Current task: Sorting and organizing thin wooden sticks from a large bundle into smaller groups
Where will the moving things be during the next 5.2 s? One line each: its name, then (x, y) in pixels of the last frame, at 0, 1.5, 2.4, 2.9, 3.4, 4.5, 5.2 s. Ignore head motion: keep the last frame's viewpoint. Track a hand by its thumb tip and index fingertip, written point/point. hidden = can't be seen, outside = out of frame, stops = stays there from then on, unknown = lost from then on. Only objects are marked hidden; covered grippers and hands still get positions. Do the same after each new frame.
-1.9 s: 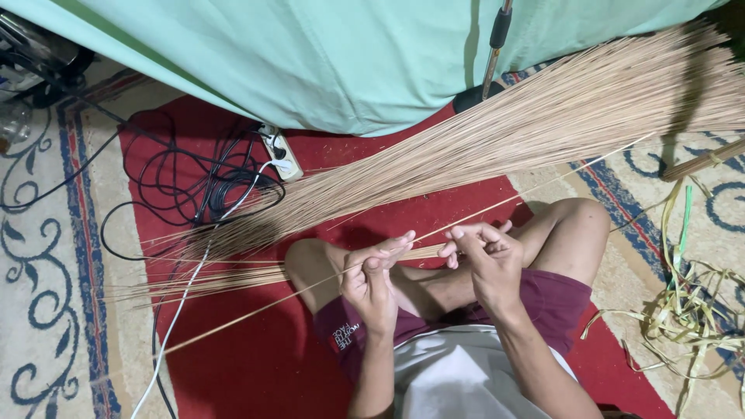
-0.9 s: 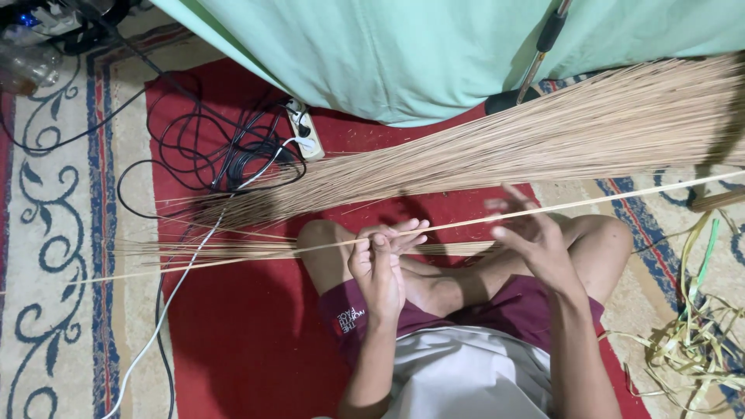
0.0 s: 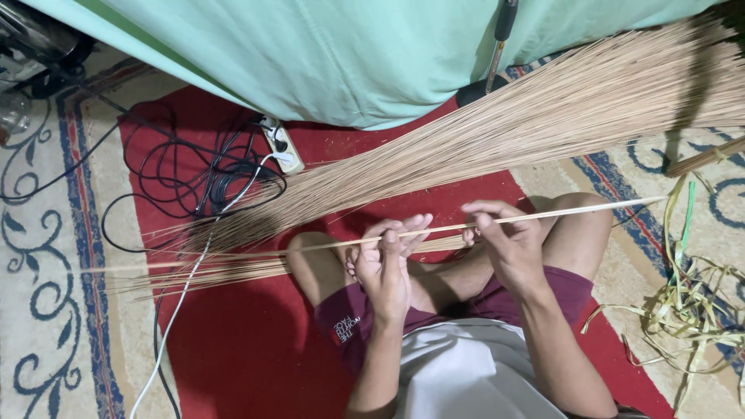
long thin wooden stick: (372, 240) (361, 260) (349, 245) (332, 248) (325, 248) (307, 243) (298, 234)
left hand: (389, 233)/(398, 224) (413, 234)/(424, 231) (373, 236)/(396, 234) (385, 235)/(406, 229) (365, 241)/(385, 237) (384, 228)/(400, 221) (380, 225)/(391, 222)
right hand: (476, 214)/(465, 207) (458, 221)/(457, 221) (503, 210)/(498, 191) (469, 225)/(466, 216) (488, 228)/(479, 231) (496, 206)/(491, 205) (498, 205)/(486, 214)

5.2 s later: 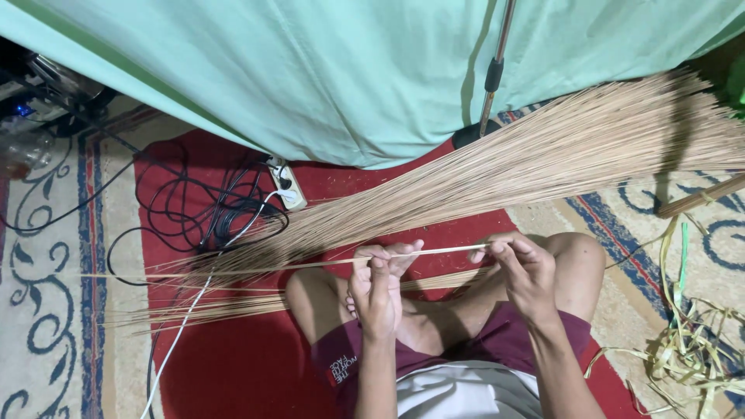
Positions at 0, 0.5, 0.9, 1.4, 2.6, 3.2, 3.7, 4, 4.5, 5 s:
long thin wooden stick: (297, 267) (300, 269) (271, 301) (280, 301) (259, 290) (235, 305) (223, 283) (287, 266) (321, 252) (318, 262)
left hand: (375, 259)/(386, 256) (361, 255)/(374, 251) (369, 251)/(384, 248) (371, 253)/(380, 248) (374, 254)/(387, 247) (415, 255)/(423, 251) (411, 253)/(416, 248) (332, 241)/(349, 232) (277, 257)/(276, 261) (290, 280)/(279, 289)
right hand: (487, 241)/(477, 250) (479, 251)/(477, 227) (489, 231)/(473, 237) (479, 242)/(471, 231) (485, 236)/(473, 247) (469, 246)/(460, 264) (463, 249)/(457, 259) (488, 213)/(489, 224) (515, 212)/(524, 216) (529, 216)/(538, 220)

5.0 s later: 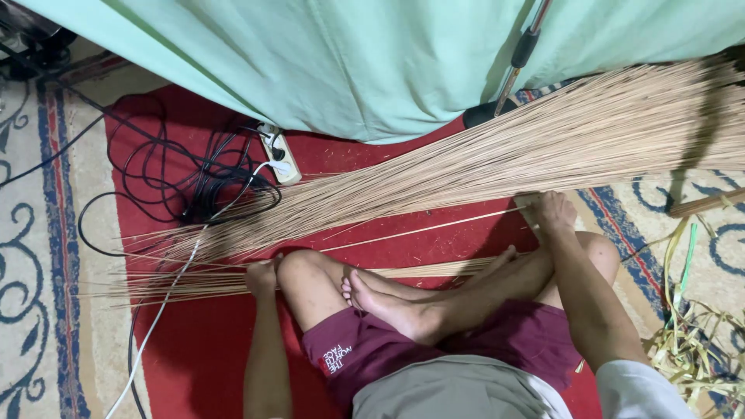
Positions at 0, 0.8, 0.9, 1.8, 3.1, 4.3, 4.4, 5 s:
long thin wooden stick: (320, 250) (328, 263) stops
long thin wooden stick: hidden hidden (450, 184) (469, 188) (464, 242) (471, 263) stops
left hand: (283, 255)/(270, 264) (308, 225)/(311, 229) (330, 222)/(332, 225) (331, 214)/(354, 217) (363, 286)/(379, 280) (331, 311)/(348, 307) (350, 314)/(365, 305) (363, 301)/(379, 295)
right hand: (537, 204)/(545, 208) (463, 170)/(463, 183) (462, 173)/(463, 179) (491, 168)/(487, 172) (425, 244)/(416, 251) (386, 284)/(378, 284) (387, 282)/(382, 288) (424, 265)/(410, 279)

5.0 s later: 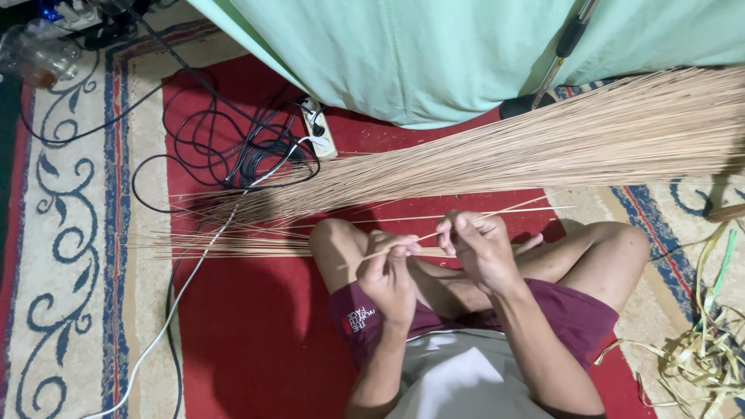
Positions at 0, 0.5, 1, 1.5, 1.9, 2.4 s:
long thin wooden stick: (506, 209) (489, 216) (459, 215) (433, 227) (412, 235) (393, 232)
left hand: (399, 240)/(414, 238) (402, 233)/(422, 236) (385, 228)/(408, 227) (393, 232)/(415, 235) (387, 236)/(411, 238) (351, 238)/(379, 236)
right hand: (458, 217)/(443, 231) (476, 210)/(461, 203) (484, 201)/(469, 191) (465, 213)/(456, 200) (462, 216)/(452, 203) (469, 208)/(454, 198)

